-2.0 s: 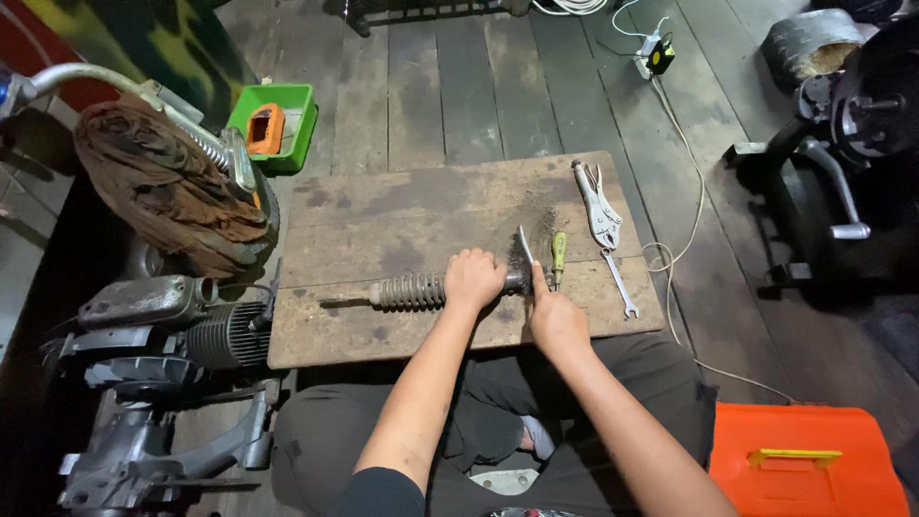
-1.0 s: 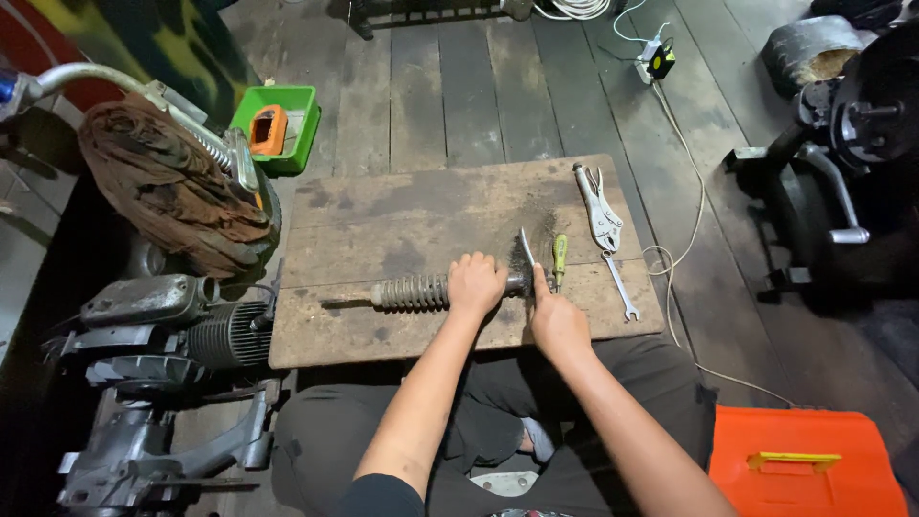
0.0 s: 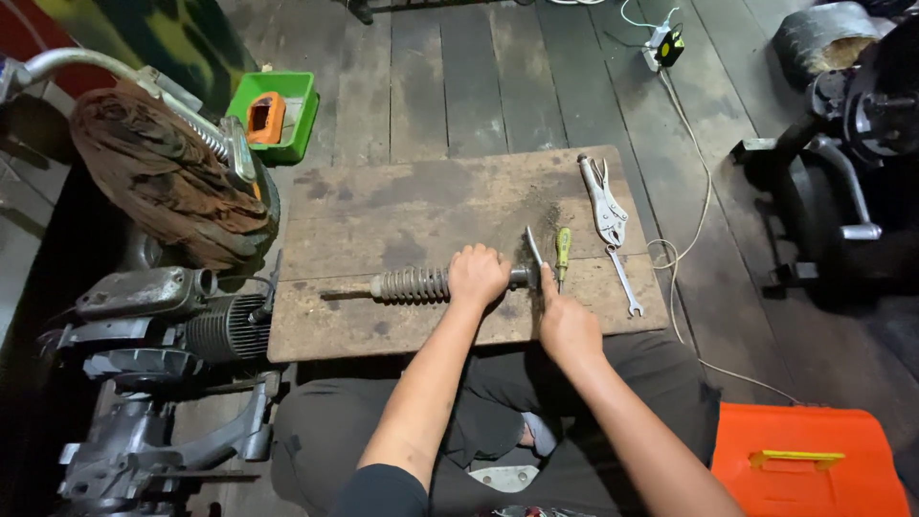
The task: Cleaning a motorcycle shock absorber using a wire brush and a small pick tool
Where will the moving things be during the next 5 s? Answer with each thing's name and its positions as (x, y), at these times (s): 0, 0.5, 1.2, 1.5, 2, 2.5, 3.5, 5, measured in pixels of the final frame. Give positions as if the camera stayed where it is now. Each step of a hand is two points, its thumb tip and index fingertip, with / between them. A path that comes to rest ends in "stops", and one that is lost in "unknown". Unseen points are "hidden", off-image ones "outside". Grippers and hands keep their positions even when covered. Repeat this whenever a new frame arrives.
right hand: (549, 313)/(547, 269) (542, 294)/(541, 253) (548, 308)/(548, 269) (537, 286)/(539, 253) (540, 297)/(539, 262) (549, 307)/(547, 267) (556, 311)/(547, 276) (540, 297)/(535, 260)

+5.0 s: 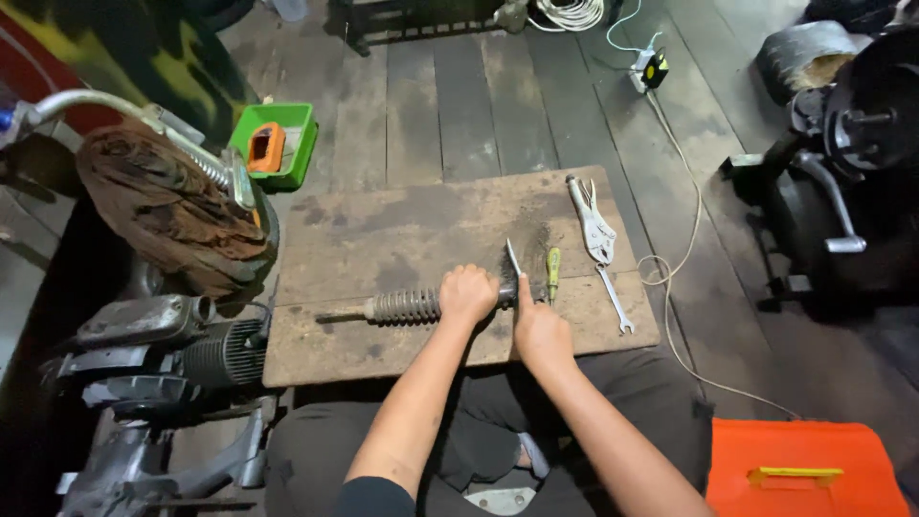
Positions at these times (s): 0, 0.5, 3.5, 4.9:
wire brush: (521, 280) (526, 281) (582, 298) (534, 279)
right hand: (529, 316)/(523, 280) (538, 315)/(529, 282) (367, 421)/(330, 350) (530, 310)/(534, 269)

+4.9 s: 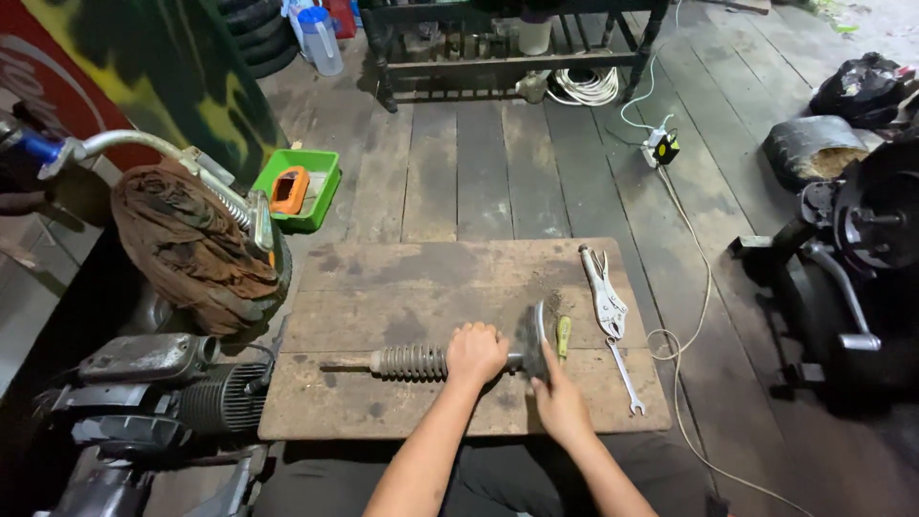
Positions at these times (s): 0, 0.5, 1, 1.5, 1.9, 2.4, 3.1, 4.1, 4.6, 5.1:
right hand: (537, 382)/(544, 339) (537, 380)/(543, 342) (537, 385)/(540, 347) (534, 378)/(539, 336) (535, 387)/(543, 348) (534, 381)/(533, 341) (547, 396)/(543, 360) (536, 390)/(537, 348) (547, 404)/(539, 364) (546, 388)/(540, 350)

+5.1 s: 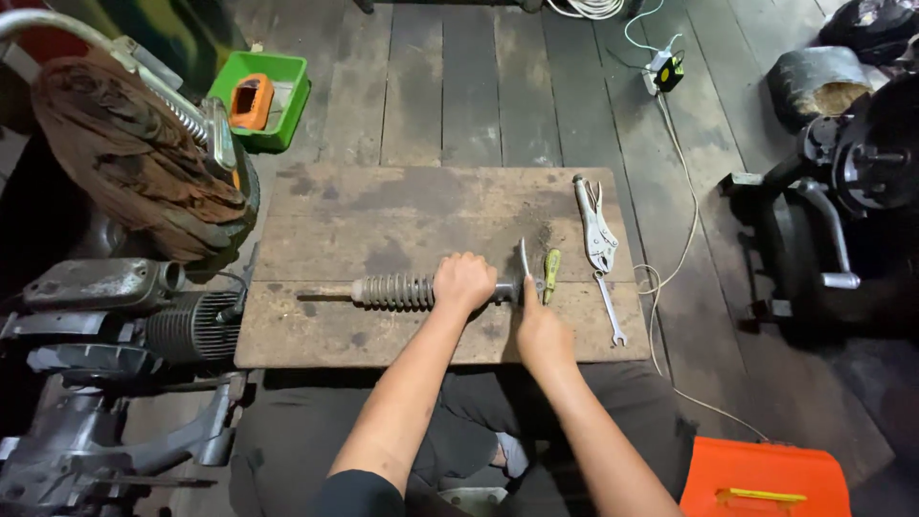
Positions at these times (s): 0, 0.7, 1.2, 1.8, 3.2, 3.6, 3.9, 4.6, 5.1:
wire brush: (528, 281) (526, 293) (526, 280) (526, 289) (522, 282) (518, 282) (520, 284) (568, 296) (532, 272)
right hand: (532, 319)/(527, 282) (535, 334)/(527, 299) (532, 316)/(527, 281) (537, 323)/(528, 294) (529, 318)/(522, 283) (523, 317)/(518, 283) (527, 319)/(519, 285) (564, 338)/(567, 296) (531, 314)/(533, 273)

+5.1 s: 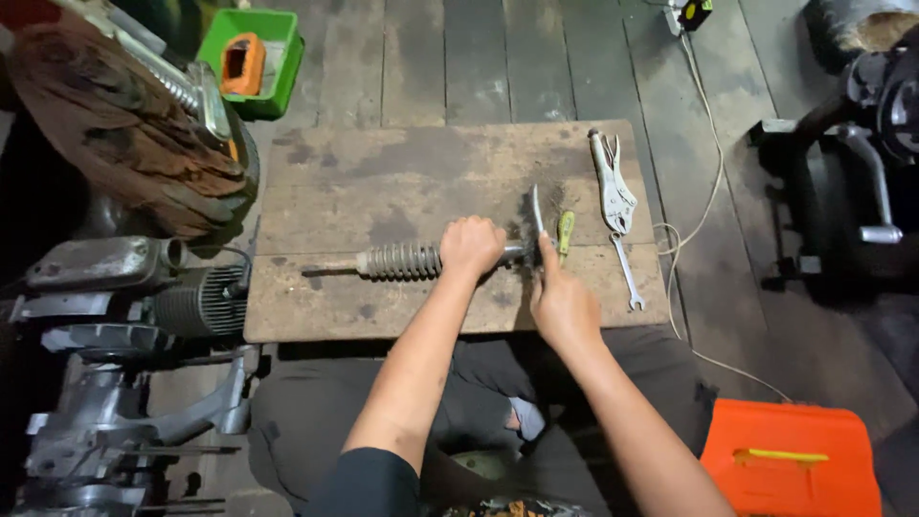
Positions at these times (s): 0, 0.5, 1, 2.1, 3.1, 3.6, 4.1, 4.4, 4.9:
wire brush: (543, 237) (538, 248) (560, 245) (542, 257) (542, 260) (543, 259) (539, 264) (538, 276) (536, 280)
right hand: (542, 281)/(544, 238) (534, 293)/(538, 247) (557, 286)/(560, 243) (541, 293)/(544, 253) (539, 297)/(544, 260) (540, 294)/(544, 258) (539, 300)/(544, 267) (543, 310)/(544, 277) (536, 320)/(539, 285)

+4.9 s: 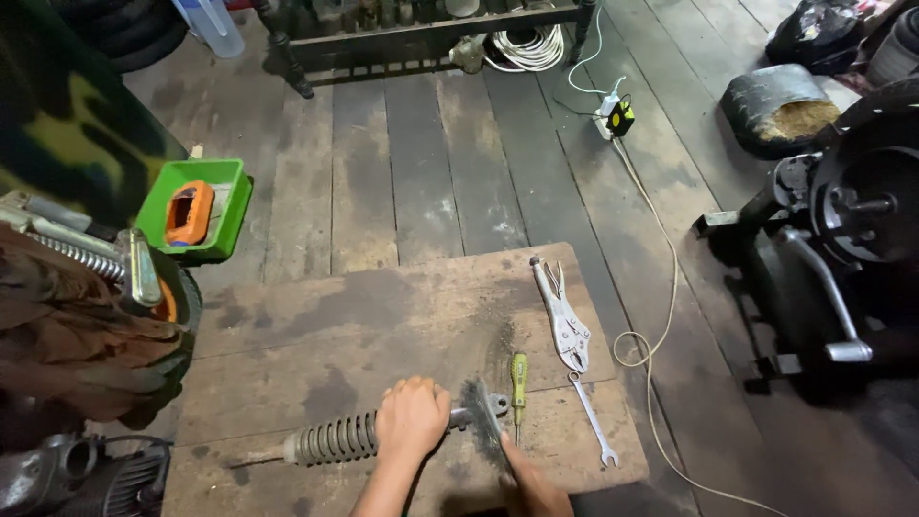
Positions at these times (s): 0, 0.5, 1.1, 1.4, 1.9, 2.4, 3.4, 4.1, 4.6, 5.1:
wire brush: (500, 434) (493, 430) (494, 434) (491, 419) (496, 424) (494, 434) (495, 424) (484, 427) (482, 422) (486, 432)
right hand: (504, 487)/(504, 440) (496, 476)/(497, 426) (502, 493)/(496, 429) (497, 468)/(492, 411) (496, 473)/(496, 416) (500, 486)/(499, 424) (497, 469)/(499, 418) (493, 479)/(483, 422) (496, 469)/(481, 421) (500, 482)/(487, 430)

